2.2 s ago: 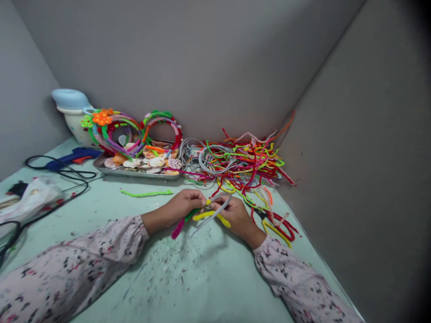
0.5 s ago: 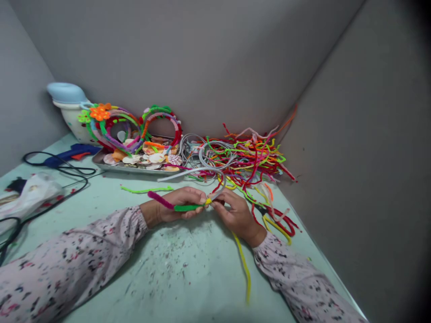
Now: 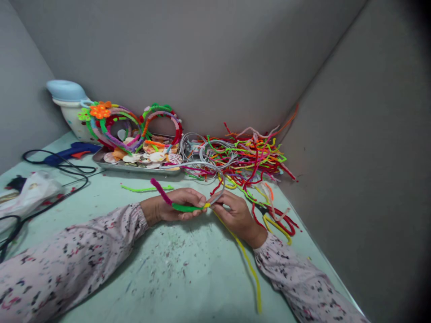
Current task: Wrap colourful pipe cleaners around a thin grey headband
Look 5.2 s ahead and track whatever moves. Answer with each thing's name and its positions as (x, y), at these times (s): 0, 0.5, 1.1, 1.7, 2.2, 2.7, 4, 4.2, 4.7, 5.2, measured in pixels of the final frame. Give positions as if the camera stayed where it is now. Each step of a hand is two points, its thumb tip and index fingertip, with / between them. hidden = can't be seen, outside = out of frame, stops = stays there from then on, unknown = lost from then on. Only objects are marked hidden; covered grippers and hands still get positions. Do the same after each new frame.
thin grey headband, partly wrapped in magenta and green: (211, 204) (210, 205) (213, 182) (213, 187) (213, 187) (213, 188) stops
yellow pipe cleaner: (241, 247) (237, 244) (225, 164) (226, 166) (225, 167) (226, 167) (226, 172) (227, 172) (228, 176) (229, 177)
left hand: (204, 206)/(202, 208) (204, 206)/(203, 211) (205, 185)/(206, 183) (208, 191)/(207, 189) (205, 191)/(207, 191) (204, 191)/(208, 192) (207, 189)/(204, 198) (208, 190)/(202, 198) (210, 190)/(203, 199) (209, 189)/(206, 197)
right hand: (213, 206)/(208, 207) (212, 205)/(206, 207) (222, 192)/(222, 184) (221, 190)/(218, 187) (221, 190)/(218, 190) (221, 189)/(219, 191) (219, 193)/(216, 193) (220, 193)/(216, 193) (221, 193)/(218, 196) (222, 193)/(219, 196)

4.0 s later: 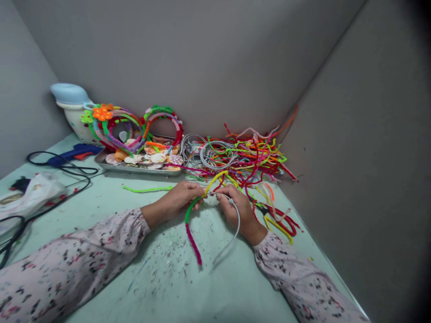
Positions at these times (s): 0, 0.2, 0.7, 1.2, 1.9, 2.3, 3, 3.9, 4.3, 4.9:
yellow pipe cleaner: (226, 174) (227, 174) (228, 178) (229, 179) (227, 178) (226, 177) (239, 175) (230, 212) (244, 239) (234, 229)
right hand: (219, 196)/(216, 195) (220, 195)/(216, 195) (221, 195)/(218, 198) (222, 195)/(219, 198) (222, 196)/(216, 196) (221, 195)/(216, 196) (223, 192)/(233, 168) (213, 202)/(211, 193) (210, 199)/(210, 194) (213, 197)/(210, 195)

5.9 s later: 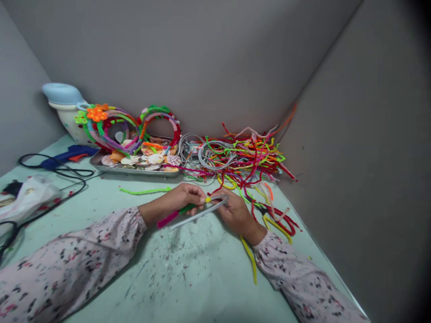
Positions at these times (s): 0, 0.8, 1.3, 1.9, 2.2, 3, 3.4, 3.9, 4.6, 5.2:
thin grey headband, partly wrapped in magenta and green: (212, 198) (210, 201) (211, 196) (210, 189) stops
yellow pipe cleaner: (244, 242) (244, 242) (240, 235) (223, 181) (221, 183) (220, 180) (220, 180) (220, 179) (221, 179) (227, 175)
left hand: (207, 203)/(205, 203) (207, 205)/(201, 205) (204, 199)/(204, 198) (203, 188)/(202, 187) (206, 191)/(206, 193) stops
right hand: (215, 202)/(209, 201) (213, 205)/(210, 205) (214, 200)/(211, 194) (215, 198)/(216, 190) (219, 197)/(215, 193) (219, 196)/(215, 194) (218, 196)/(215, 194) (219, 194)/(215, 192) (220, 194)/(216, 192) (216, 195)/(216, 181)

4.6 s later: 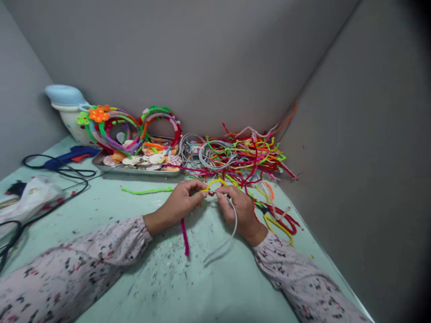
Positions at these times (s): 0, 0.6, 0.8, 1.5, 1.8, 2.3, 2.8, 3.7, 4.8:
yellow pipe cleaner: (222, 181) (228, 177) (232, 178) (239, 179) (242, 183) (241, 182) (247, 198) (246, 198) (249, 212)
left hand: (208, 194)/(208, 191) (208, 194)/(207, 193) (210, 197)/(208, 196) (208, 198)/(209, 197) (206, 199)/(210, 198) (208, 198)/(211, 196) (206, 199)/(211, 199) (210, 198)/(205, 205) (209, 197)/(207, 204)
right hand: (220, 196)/(217, 194) (217, 197)/(216, 184) (216, 198)/(215, 186) (217, 198)/(212, 193) (218, 199)/(211, 192) (218, 198)/(212, 189) (219, 201)/(212, 188) (214, 203)/(211, 191) (216, 201)/(209, 195)

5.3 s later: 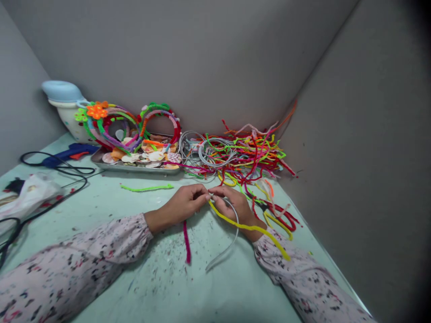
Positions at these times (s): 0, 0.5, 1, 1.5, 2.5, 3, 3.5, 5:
yellow pipe cleaner: (251, 228) (235, 233) (234, 233) (232, 234) (243, 240) (243, 239) (238, 227) (233, 223)
right hand: (216, 198)/(210, 193) (216, 199)/(209, 194) (214, 198)/(210, 192) (215, 197)/(211, 195) (214, 205)/(208, 204) (214, 203)/(209, 202) (220, 195)/(217, 192) (220, 198)/(214, 195)

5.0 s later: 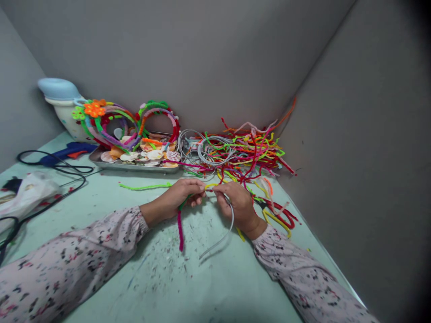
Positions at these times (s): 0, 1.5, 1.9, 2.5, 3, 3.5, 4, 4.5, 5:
yellow pipe cleaner: (232, 220) (225, 179) (230, 174) (238, 178) (243, 183) (243, 192) (245, 207) (240, 192) (240, 190)
left hand: (207, 190)/(207, 192) (203, 184)/(202, 182) (205, 188)/(205, 187) (208, 193)/(207, 192) stops
right hand: (219, 195)/(213, 192) (217, 192)/(215, 188) (215, 191)/(213, 181) (215, 194)/(212, 188) (214, 195)/(210, 191) (216, 196)/(208, 193) (214, 197)/(209, 196) (218, 193)/(214, 194) (217, 193)/(211, 193)

